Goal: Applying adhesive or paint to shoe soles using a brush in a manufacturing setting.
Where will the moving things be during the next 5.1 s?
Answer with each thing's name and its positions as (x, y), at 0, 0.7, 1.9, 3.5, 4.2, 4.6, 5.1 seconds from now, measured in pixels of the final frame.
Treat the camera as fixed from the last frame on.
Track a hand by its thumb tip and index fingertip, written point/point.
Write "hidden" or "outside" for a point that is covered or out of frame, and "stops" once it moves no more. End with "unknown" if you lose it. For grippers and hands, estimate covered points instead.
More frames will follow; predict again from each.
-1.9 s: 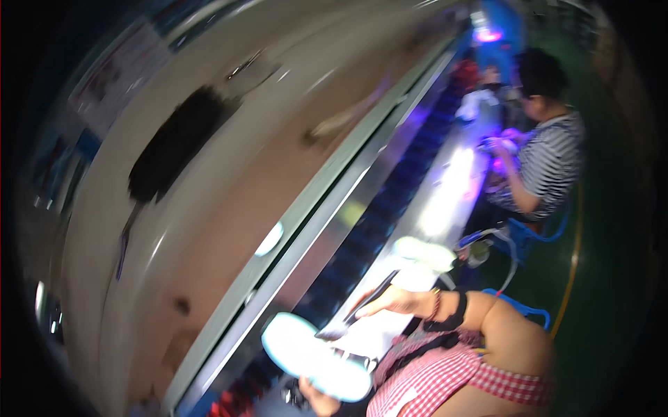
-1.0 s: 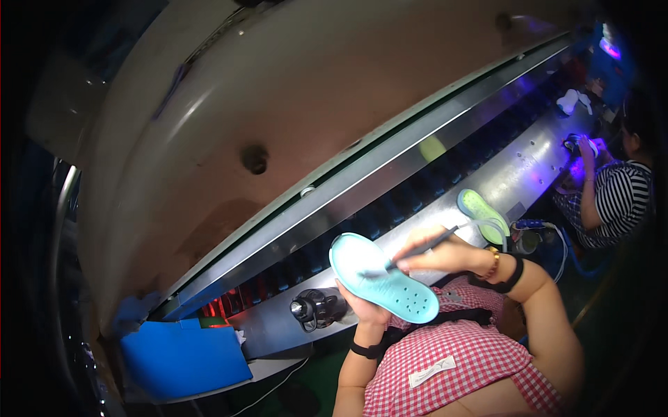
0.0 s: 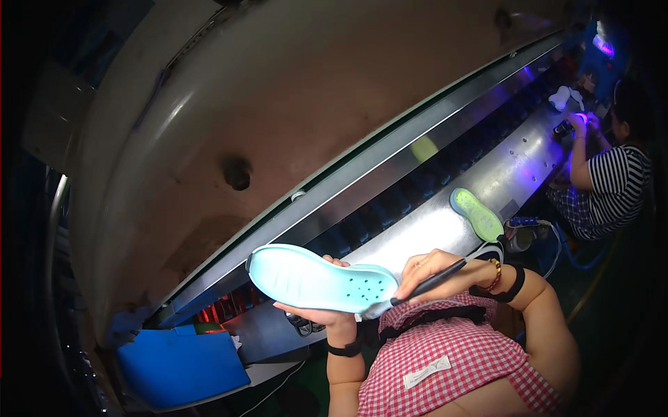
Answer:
light blue shoe sole: (322, 284) (391, 252) (365, 276) (319, 242) (391, 249) (394, 265) (391, 254)
black-handled glue brush with feed tube: (417, 289) (427, 296) (404, 257) (394, 259) (427, 282) (432, 277) (415, 261)
left hand: (276, 303)/(305, 254) (358, 272)/(383, 261) (315, 276)/(354, 244) (297, 281)/(323, 242) (353, 261)/(376, 255) (362, 268)/(382, 267) (365, 267)/(389, 257)
right hand: (413, 296)/(400, 290) (424, 309)/(409, 304) (399, 274)/(391, 263) (391, 286)/(377, 277) (427, 291)/(407, 296) (445, 277)/(423, 285) (416, 273)/(405, 269)

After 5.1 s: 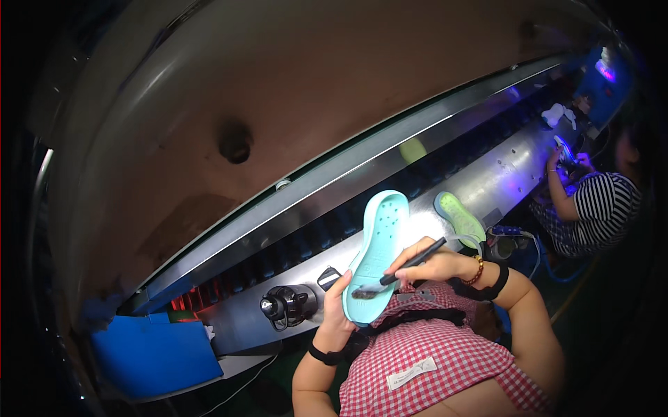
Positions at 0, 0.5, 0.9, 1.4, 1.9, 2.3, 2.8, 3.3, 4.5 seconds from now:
light blue shoe sole: (376, 259) (372, 266) (284, 271) hidden hidden hidden hidden hidden hidden
black-handled glue brush with feed tube: (402, 269) (390, 258) (448, 249) (436, 235) (448, 233) (452, 227) (467, 225) stops
left hand: (349, 271)/(373, 261) (352, 273)/(373, 264) (248, 290)/(277, 264) (271, 180)/(249, 165) (266, 146)/(244, 151) (266, 127)/(248, 124) (334, 69)/(322, 58) (356, 71)/(339, 42) (268, 181)/(258, 178)
right hand: (402, 281)/(391, 277) (389, 266)/(386, 248) (476, 229)/(447, 243) (447, 231)/(432, 226) (457, 231)/(446, 226) (459, 226)/(449, 221) (473, 224)/(466, 218) (474, 225)/(466, 218) (465, 234)/(463, 221)

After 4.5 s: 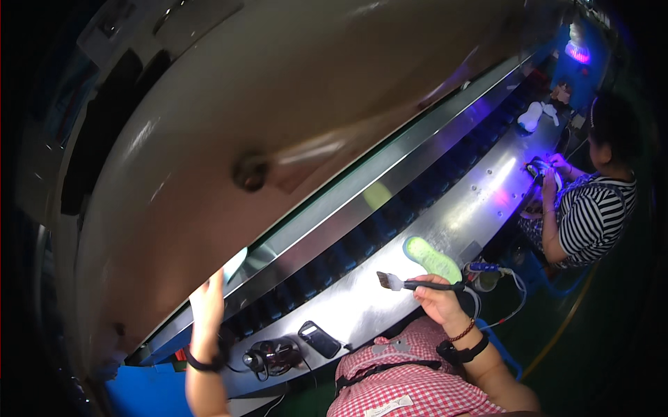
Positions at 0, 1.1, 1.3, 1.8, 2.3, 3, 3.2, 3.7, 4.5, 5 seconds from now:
light blue shoe sole: (232, 266) (330, 336) (318, 331) (319, 339) (279, 347) (274, 314) (310, 310) (340, 329) (316, 344) (309, 349)
black-handled glue brush with feed tube: (417, 285) (326, 300) (326, 341) (334, 360) (347, 361) (342, 350) (346, 361) (361, 354) (345, 333) (328, 354)
left hand: (211, 282)/(205, 279) (292, 335)/(321, 312) (285, 337)/(304, 313) (278, 343)/(300, 315) (247, 363)/(260, 323) (266, 352)/(286, 324) (281, 339)/(305, 321) (300, 340)/(326, 331) (268, 337)/(294, 308) (260, 348)/(294, 320)
right hand: (415, 295)/(411, 282) (320, 308)/(316, 301) (328, 350)/(320, 341) (329, 365)/(319, 359) (343, 370)/(330, 366) (336, 359)/(326, 353) (344, 372)/(331, 364) (364, 374)/(346, 373) (341, 348)/(332, 337) (329, 365)/(319, 358)

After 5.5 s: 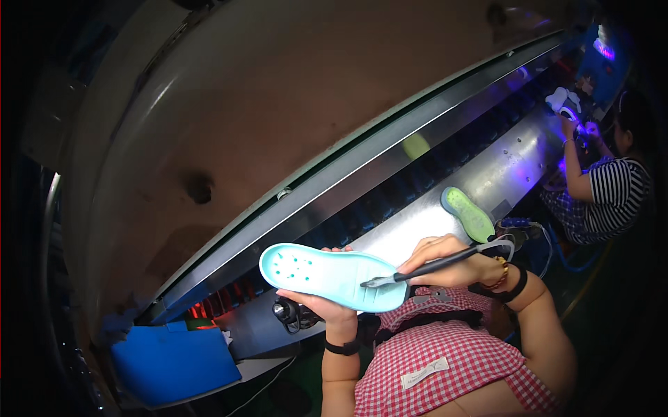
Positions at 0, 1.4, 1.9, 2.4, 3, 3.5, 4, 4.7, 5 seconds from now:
light blue shoe sole: (334, 278) (315, 241) (392, 261) (389, 273) (387, 260) (380, 260) (382, 265) (338, 270) hidden
black-handled glue brush with feed tube: (421, 269) (406, 281) (427, 287) (432, 269) (395, 268) (405, 248) (394, 255) (459, 230) (446, 235)
left hand: (276, 293)/(309, 248) (294, 276)/(325, 239) (357, 268)/(380, 264) (355, 279)/(374, 271) (367, 275)/(380, 262) (360, 274)/(375, 264) (367, 269)/(382, 258) (297, 294)/(321, 276) (179, 254)/(190, 229)
right hand: (417, 298)/(404, 289) (404, 305)/(392, 298) (435, 301)/(415, 305) (439, 281)/(424, 280) (388, 279)/(387, 279) (398, 255)/(395, 254) (388, 266)/(387, 245) (492, 220)/(465, 220) (464, 232)/(444, 225)

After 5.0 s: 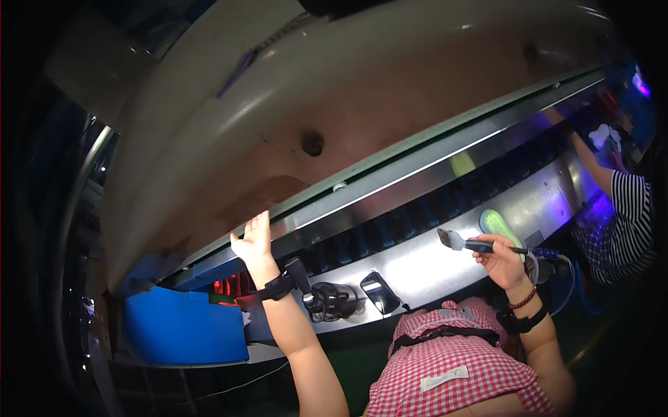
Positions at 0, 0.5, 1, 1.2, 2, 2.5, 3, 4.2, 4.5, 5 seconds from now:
light blue shoe sole: hidden hidden (331, 254) (387, 280) (421, 249) (464, 243) (479, 254) (485, 237) stops
black-handled glue brush with feed tube: (480, 246) (483, 252) (478, 246) (472, 245) (467, 240) (501, 234) (512, 239) (540, 248) (536, 244) (530, 251)
left hand: (229, 222)/(245, 202) (337, 156)/(325, 149) (328, 286)/(338, 259) (354, 279)/(390, 261) (384, 232)/(417, 220) (427, 231)/(455, 214) (446, 239)/(472, 227) (451, 234)/(481, 211) (439, 239)/(471, 209) (446, 241)/(473, 212)
right hand: (496, 246)/(479, 237) (484, 256)/(480, 245) (478, 248)/(472, 240) (471, 249)/(465, 241) (460, 249)/(454, 244) (494, 243)/(487, 236) (508, 248)/(501, 241) (533, 260)/(528, 252) (532, 260)/(527, 251) (527, 263)/(521, 256)

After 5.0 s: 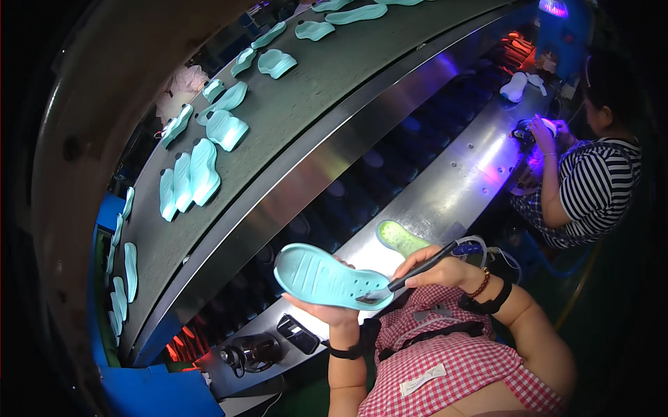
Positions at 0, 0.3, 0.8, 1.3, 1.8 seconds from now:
light blue shoe sole: (332, 280) (349, 257) (403, 274) (384, 289) (371, 285)
black-handled glue brush with feed tube: (409, 274) (414, 285) (438, 291) (451, 294) (417, 304)
left hand: (286, 295)/(313, 254) (331, 280)/(357, 258) (377, 277)/(393, 270) (340, 302)/(371, 293) (326, 289)/(366, 263)
right hand: (407, 291)/(396, 284) (407, 297)/(396, 291) (435, 303)/(421, 302) (448, 304)/(437, 300) (414, 308)/(407, 302)

